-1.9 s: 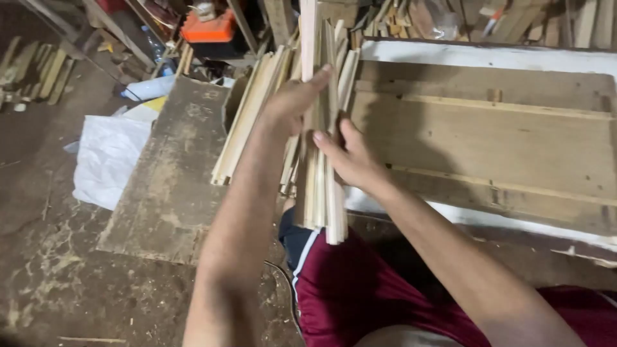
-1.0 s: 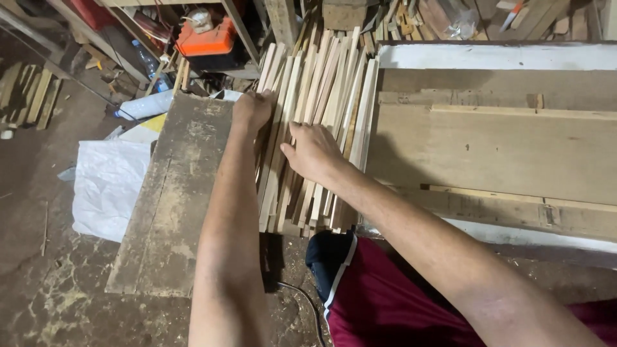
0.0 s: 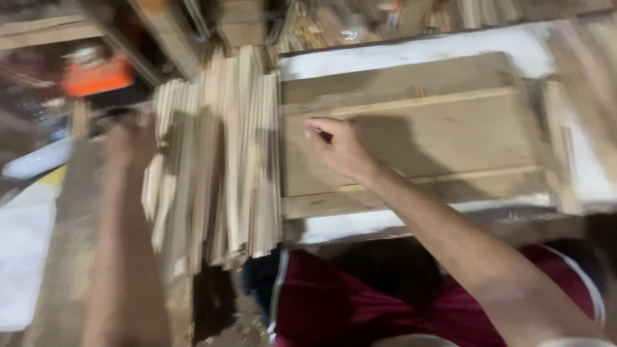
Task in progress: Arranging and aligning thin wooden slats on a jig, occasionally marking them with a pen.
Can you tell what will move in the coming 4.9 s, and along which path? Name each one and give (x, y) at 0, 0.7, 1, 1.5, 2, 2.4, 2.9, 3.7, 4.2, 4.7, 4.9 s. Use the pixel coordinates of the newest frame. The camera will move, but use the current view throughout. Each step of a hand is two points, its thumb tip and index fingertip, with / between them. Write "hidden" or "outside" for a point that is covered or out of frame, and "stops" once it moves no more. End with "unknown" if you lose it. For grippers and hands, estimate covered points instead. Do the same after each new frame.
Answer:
pinkish wooden slat: hidden hidden (605, 90) (594, 90) (568, 81) (426, 130) (385, 161) (400, 179) (404, 181) (398, 177) (398, 177)
tan wooden slat: hidden hidden hidden hidden hidden hidden hidden hidden (581, 104) (541, 91) (420, 121)
left hand: (150, 119)/(142, 126) (459, 144)/(451, 127) (490, 151)/(488, 139) (493, 151)/(490, 140) (479, 140)/(469, 130) (394, 113)/(393, 104) (309, 161)/(305, 158) (399, 187)/(377, 184) (464, 189)/(445, 174) (437, 165)/(420, 149) (375, 138)/(345, 110)
right hand: (311, 137)/(305, 122) (598, 145)/(593, 140) outside (616, 160)/outside outside/(613, 163) (529, 163)/(522, 143) (445, 158)/(441, 157) (604, 150)/(607, 144) (610, 170)/outside (598, 151)/(602, 150) (518, 150)/(523, 138)

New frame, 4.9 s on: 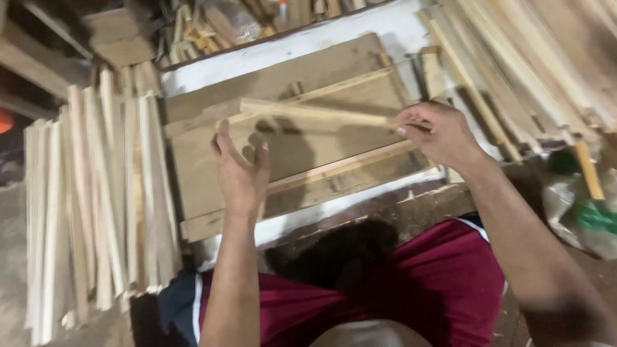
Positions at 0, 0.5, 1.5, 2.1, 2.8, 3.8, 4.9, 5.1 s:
tan wooden slat: (326, 115) (307, 160) (312, 167) stops
yellow-brown wooden slat: hidden hidden (446, 78) (452, 79) (309, 135) (306, 165) (309, 161) (309, 161)
cream wooden slat: hidden hidden hidden hidden hidden hidden (334, 121) (301, 125)
left hand: (262, 145)/(225, 122) (233, 182)/(231, 176) (322, 174)/(301, 167) (317, 181)/(298, 170) (239, 159)/(212, 135) (411, 150)/(397, 143) (315, 110)/(313, 107) (240, 128)/(238, 125)
right hand: (401, 131)/(401, 119) (363, 144)/(365, 138) (473, 138)/(493, 135) (486, 139)/(492, 141) (377, 132)/(371, 128) (455, 119)/(456, 110) (414, 136)/(412, 124) (369, 128)/(365, 118)

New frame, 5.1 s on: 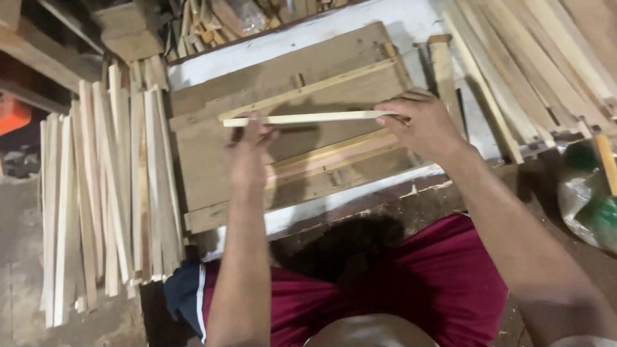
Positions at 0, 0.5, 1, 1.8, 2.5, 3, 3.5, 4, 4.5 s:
cream wooden slat: (313, 118) (313, 144) (323, 138) (323, 151) stops
cream wooden slat: (482, 87) (482, 87) (482, 87) (460, 62) (318, 144) (337, 143) stops
left hand: (253, 117)/(251, 114) (236, 160)/(231, 161) (325, 141)/(292, 144) (353, 120)/(337, 106) (251, 162)/(246, 162) (353, 146)/(340, 140) (365, 143)/(352, 136) stops
right hand: (381, 120)/(377, 110) (350, 130)/(351, 127) (490, 113)/(494, 106) (510, 124)/(508, 118) (373, 131)/(378, 130) (462, 132)/(485, 124) (505, 107)/(528, 94) (501, 110)/(536, 91) (502, 111)/(536, 91)

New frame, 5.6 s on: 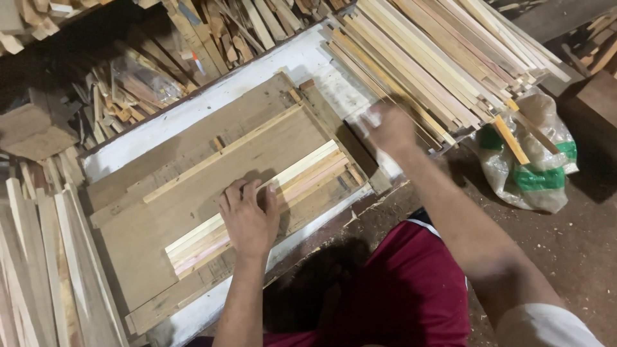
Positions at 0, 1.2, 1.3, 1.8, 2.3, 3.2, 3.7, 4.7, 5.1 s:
small bunch of brownish slats: (345, 101) (366, 122) stops
bunch of pale slats: hidden hidden hidden (422, 70) (410, 66) (381, 93) (377, 113) stops
right hand: (365, 125)/(372, 115) (393, 109)/(405, 96) (431, 82)/(454, 63) (452, 91)/(502, 51) (432, 108)/(457, 91) (382, 99)/(391, 107) (424, 97)/(476, 68) (419, 135)/(436, 104) (401, 130)/(404, 128)

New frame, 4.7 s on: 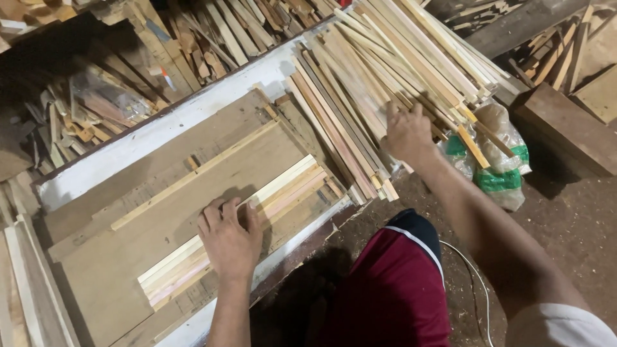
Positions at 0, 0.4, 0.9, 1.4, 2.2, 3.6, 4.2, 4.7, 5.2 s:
light tan wooden slat: hidden (353, 86) (354, 95) (203, 204) (222, 212) (210, 211) stops
light tan wooden slat: hidden hidden hidden hidden hidden (194, 206) (206, 212) (210, 205) (204, 208)
left hand: (251, 205)/(240, 202) (247, 208)/(235, 204) (246, 213)/(233, 209) (112, 256)/(75, 253) (150, 270)/(145, 263) (94, 281)/(87, 272) (132, 274)/(123, 273) (286, 174)/(268, 159) (283, 177)/(267, 163)
right hand: (385, 140)/(397, 111) (368, 137)/(370, 135) (373, 131)/(371, 128) (256, 174)/(252, 174) (260, 181)/(260, 180) (211, 202)/(208, 192) (225, 195)/(223, 189) (351, 145)/(359, 146) (360, 136)/(363, 136)

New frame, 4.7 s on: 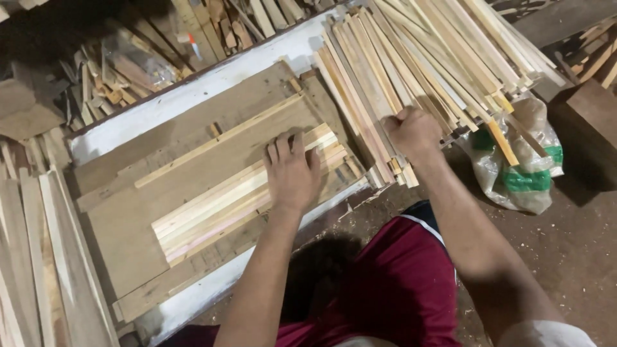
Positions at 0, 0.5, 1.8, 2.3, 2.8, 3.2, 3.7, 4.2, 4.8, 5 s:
whitish wooden slat: hidden (383, 75) (231, 161) (249, 164) (235, 171) stops
light tan wooden slat: hidden hidden hidden hidden (379, 64) (371, 63) (219, 153) (209, 176) (233, 162) (233, 164)
left hand: (319, 151)/(302, 134) (315, 154)/(300, 138) (137, 205)/(128, 195) (182, 200)/(173, 201) (300, 156)/(283, 139) (300, 161)/(281, 141) (177, 181)/(147, 170) (154, 207)/(158, 205) (277, 152)/(269, 142) (280, 152)/(274, 141)
right hand: (388, 127)/(395, 129) (398, 119)/(400, 120) (253, 152)/(251, 147) (290, 128)/(289, 121) (395, 119)/(399, 117) (399, 110)/(396, 103) (271, 136)/(267, 131) (251, 154)/(255, 147) (402, 108)/(406, 102) (406, 112)/(408, 111)

